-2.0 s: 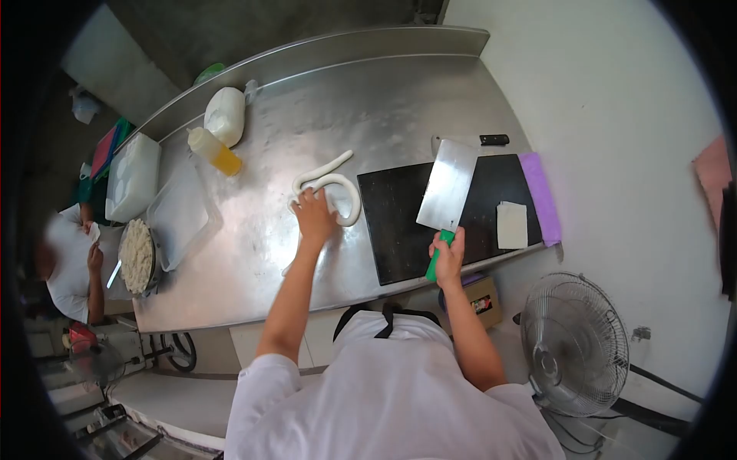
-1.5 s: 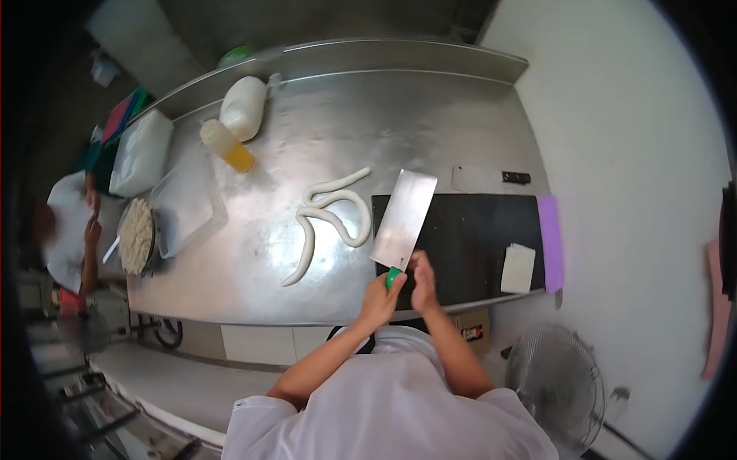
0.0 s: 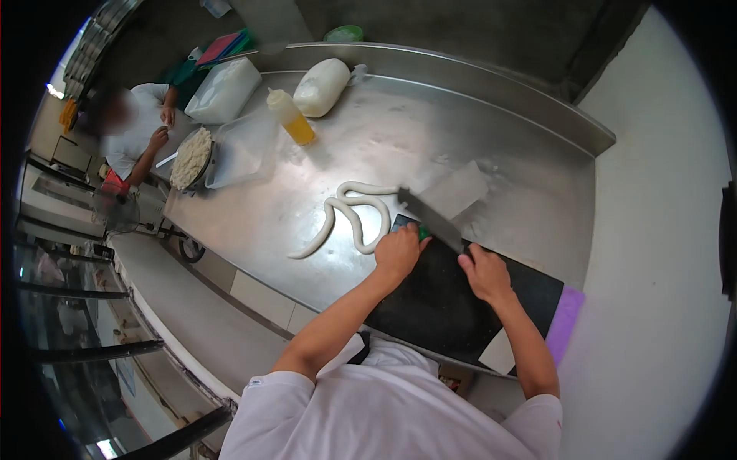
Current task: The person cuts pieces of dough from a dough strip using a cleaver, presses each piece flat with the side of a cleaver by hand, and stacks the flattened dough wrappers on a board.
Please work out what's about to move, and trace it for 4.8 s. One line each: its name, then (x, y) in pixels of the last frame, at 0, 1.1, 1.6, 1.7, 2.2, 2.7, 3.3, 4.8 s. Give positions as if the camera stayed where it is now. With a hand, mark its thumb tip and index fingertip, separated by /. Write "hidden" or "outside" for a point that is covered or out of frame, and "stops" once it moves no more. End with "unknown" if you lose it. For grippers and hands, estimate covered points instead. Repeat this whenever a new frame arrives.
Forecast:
green-handled cleaver: (449, 198) (457, 209) (469, 205) (467, 205) (444, 216) (404, 252) (390, 255) (298, 256)
black-handled cleaver: (440, 224) (540, 215) (483, 247) (479, 262) (502, 206) (517, 208) stops
left hand: (429, 235)/(409, 234) (428, 248)/(407, 245) (420, 246)/(411, 277) (416, 246)/(407, 276) (396, 262)/(389, 291) (376, 284)/(376, 318) (380, 295)/(381, 297) (286, 257)/(289, 249)
right hand: (461, 252)/(471, 250) (535, 238)/(535, 245) (501, 277)/(509, 266) (498, 280)/(506, 268) (522, 239)/(522, 235) (521, 226)/(531, 224) (387, 287)/(381, 280) (301, 282)/(308, 275)

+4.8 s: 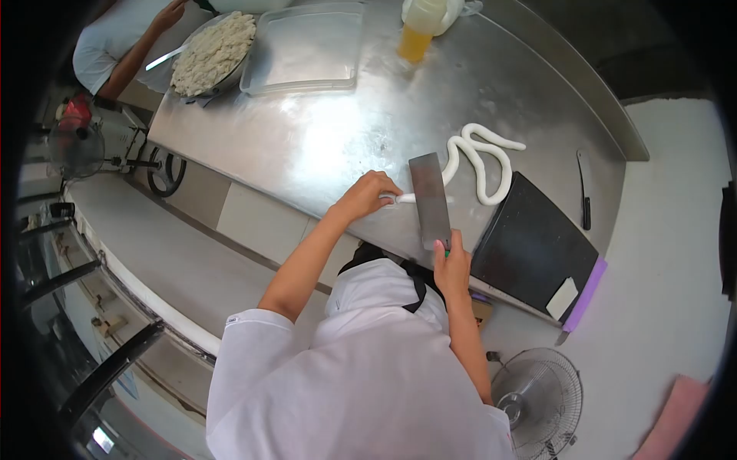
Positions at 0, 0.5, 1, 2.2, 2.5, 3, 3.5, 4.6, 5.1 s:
green-handled cleaver: (431, 205) (415, 196) (453, 202) (455, 206) (519, 268) (526, 333) (549, 331) (552, 307) (499, 315)
white dough piece: hidden hidden (398, 199) (400, 187) (464, 234) (507, 276) hidden (522, 270) (519, 282)
left hand: (393, 201)/(400, 191) (399, 199)/(402, 192) (396, 199)/(404, 188) (406, 187)/(406, 180) (467, 238)/(471, 233) (510, 275)/(519, 271) (536, 293)/(542, 278) (527, 310)/(540, 288) (552, 274)/(562, 253)
right hand: (439, 238)/(447, 229) (426, 233)/(432, 226) (452, 235)/(463, 229) (449, 245)/(460, 242) (504, 292)/(510, 293) (510, 341)/(509, 340) (540, 341)/(533, 338) (548, 316)/(534, 323) (486, 324)/(479, 331)

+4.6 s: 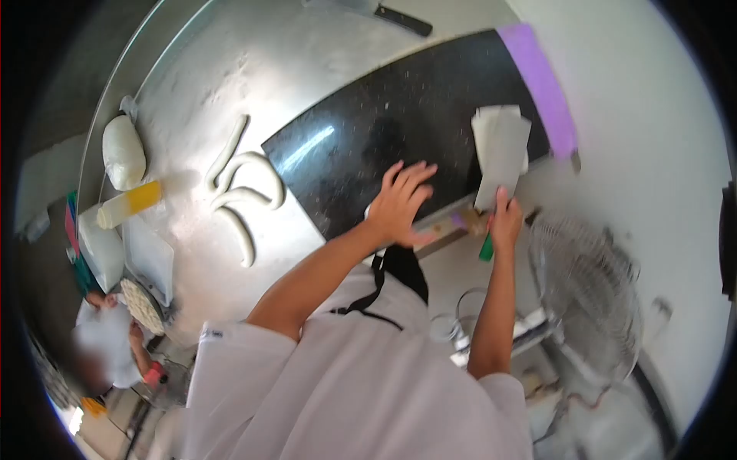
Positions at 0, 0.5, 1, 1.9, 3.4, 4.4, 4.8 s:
green-handled cleaver: (501, 164) (427, 248) (396, 199) (411, 200) (416, 202) (450, 178) (394, 266)
white dough piece: (370, 212) (381, 226) (380, 226) (386, 226) (389, 221) (394, 208) (382, 219)
left hand: (434, 233)/(427, 192) (414, 168)/(396, 131) (423, 209)/(438, 154) (434, 224)/(468, 178) (439, 216)/(472, 167) (467, 190)/(510, 164) (403, 209)/(423, 221)
right hand: (502, 184)/(494, 204) (412, 277)/(423, 279) (399, 242)/(428, 224) (405, 245)/(436, 224) (415, 243)/(444, 214) (445, 203)/(470, 193) (386, 301)/(403, 286)

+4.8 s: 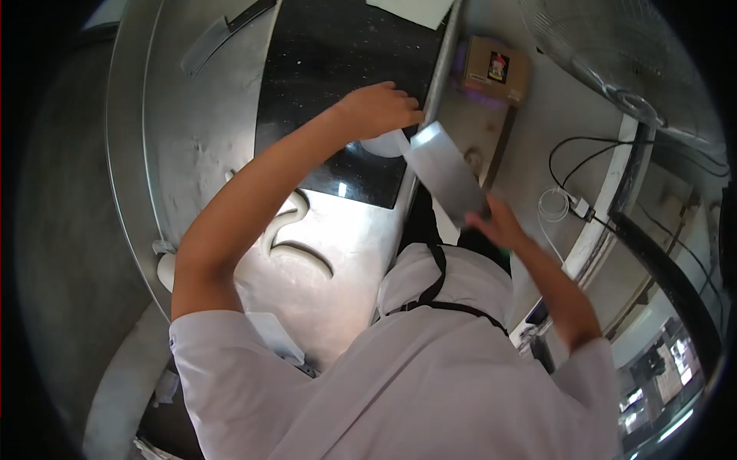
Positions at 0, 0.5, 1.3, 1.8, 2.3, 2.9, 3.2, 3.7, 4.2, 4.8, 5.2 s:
green-handled cleaver: (447, 175) (405, 68) (393, 163) (402, 129) (373, 148) (315, 272) (315, 268) (300, 249) (321, 184) (464, 64) (483, 44)
long white dough strip: (286, 221) (286, 221) (286, 221) (286, 221) (277, 219) (270, 223) (271, 210) (269, 220) stops
white dough piece: (385, 140) (381, 137) (321, 7) (301, 19) stops
white dough piece: hidden hidden hidden hidden hidden hidden (326, 265) (307, 296) (320, 257) (373, 140) (384, 145)
left hand: (393, 115)/(420, 109) (382, 117)/(384, 116) (325, 10)/outside (280, 35)/(268, 31) (304, 263)/(285, 273) (328, 283)/(320, 284) (329, 268)/(321, 269) (305, 296)/(293, 295) (320, 257)/(316, 256) (371, 138)/(333, 98) (377, 138)/(347, 73)
right hand: (467, 214)/(472, 188) (429, 104)/(440, 86) (437, 176)/(441, 161) (444, 132)/(443, 116) (409, 156)/(403, 141) (337, 271)/(328, 257) (341, 271)/(330, 261) (336, 262)/(325, 239) (357, 205)/(348, 180) (488, 112)/(488, 93) (504, 81)/(502, 71)

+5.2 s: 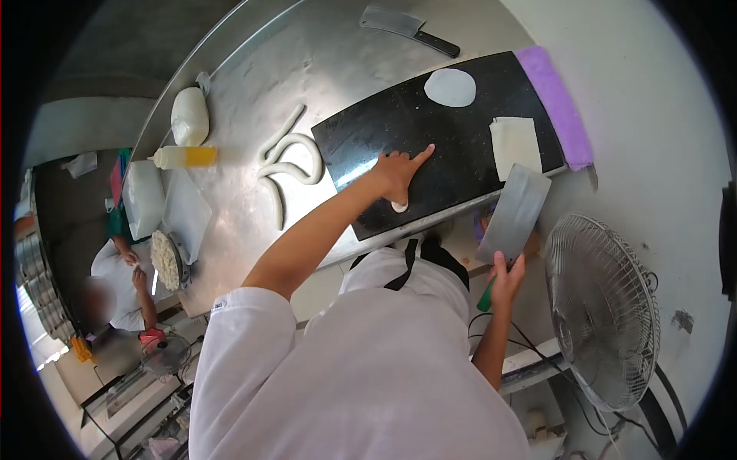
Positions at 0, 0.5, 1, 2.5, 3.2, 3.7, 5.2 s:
green-handled cleaver: (514, 217) (523, 158) (526, 179) (445, 175) (418, 200) (429, 192) (424, 191)
left hand: (401, 198)/(431, 148) (440, 209)/(446, 174) (442, 197)/(450, 171) (463, 203)/(498, 167) (433, 232)/(472, 199) (454, 216)/(480, 169) (439, 214)/(482, 187)
right hand: (500, 247)/(505, 241) (524, 180)/(525, 187) (518, 202)/(512, 211) (427, 213)/(459, 205) (400, 241)/(432, 232) (425, 238)/(457, 222) (416, 231)/(450, 219)

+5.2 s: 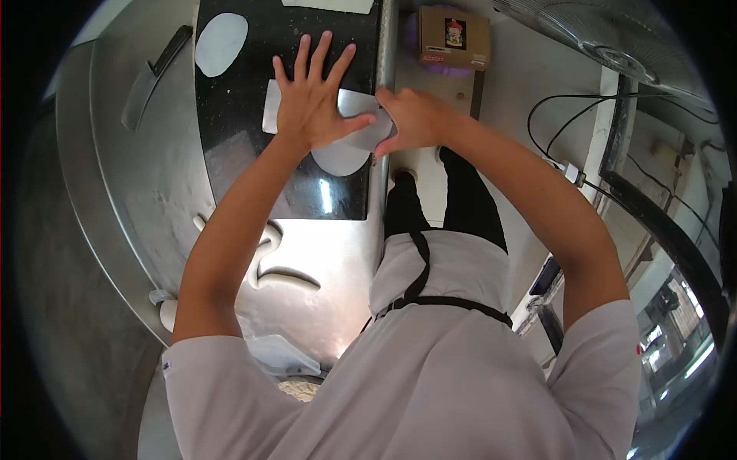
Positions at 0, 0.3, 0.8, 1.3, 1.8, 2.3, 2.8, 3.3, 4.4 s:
green-handled cleaver: (334, 120) (325, 45) (437, 184) (351, 177) (373, 141) (346, 90) (307, 124) (305, 283) (438, 90)
long white dough strip: (264, 248) (264, 248) (264, 248) (264, 248) (264, 248) (264, 248) (256, 245) (251, 241) (247, 263)
white dough piece: (341, 153) (339, 138) (339, 151) (340, 177) (254, 85) (217, 50) stops
left hand: (374, 112)/(360, 42) (356, 47)/outside (336, 116)/(348, 113) (327, 163)/(338, 152) (253, 101)/(243, 75) (214, 72)/(190, 66) (290, 277)/(270, 285) (317, 299)/(306, 301) (345, 160)/(328, 141)
right hand: (383, 152)/(390, 100) (356, 64)/(367, 34) (462, 223)/(466, 197) (379, 194)/(374, 159) (417, 159)/(416, 133) (394, 91)/(383, 72) (354, 119)/(344, 101) (324, 270)/(310, 263) (468, 140)/(473, 122)

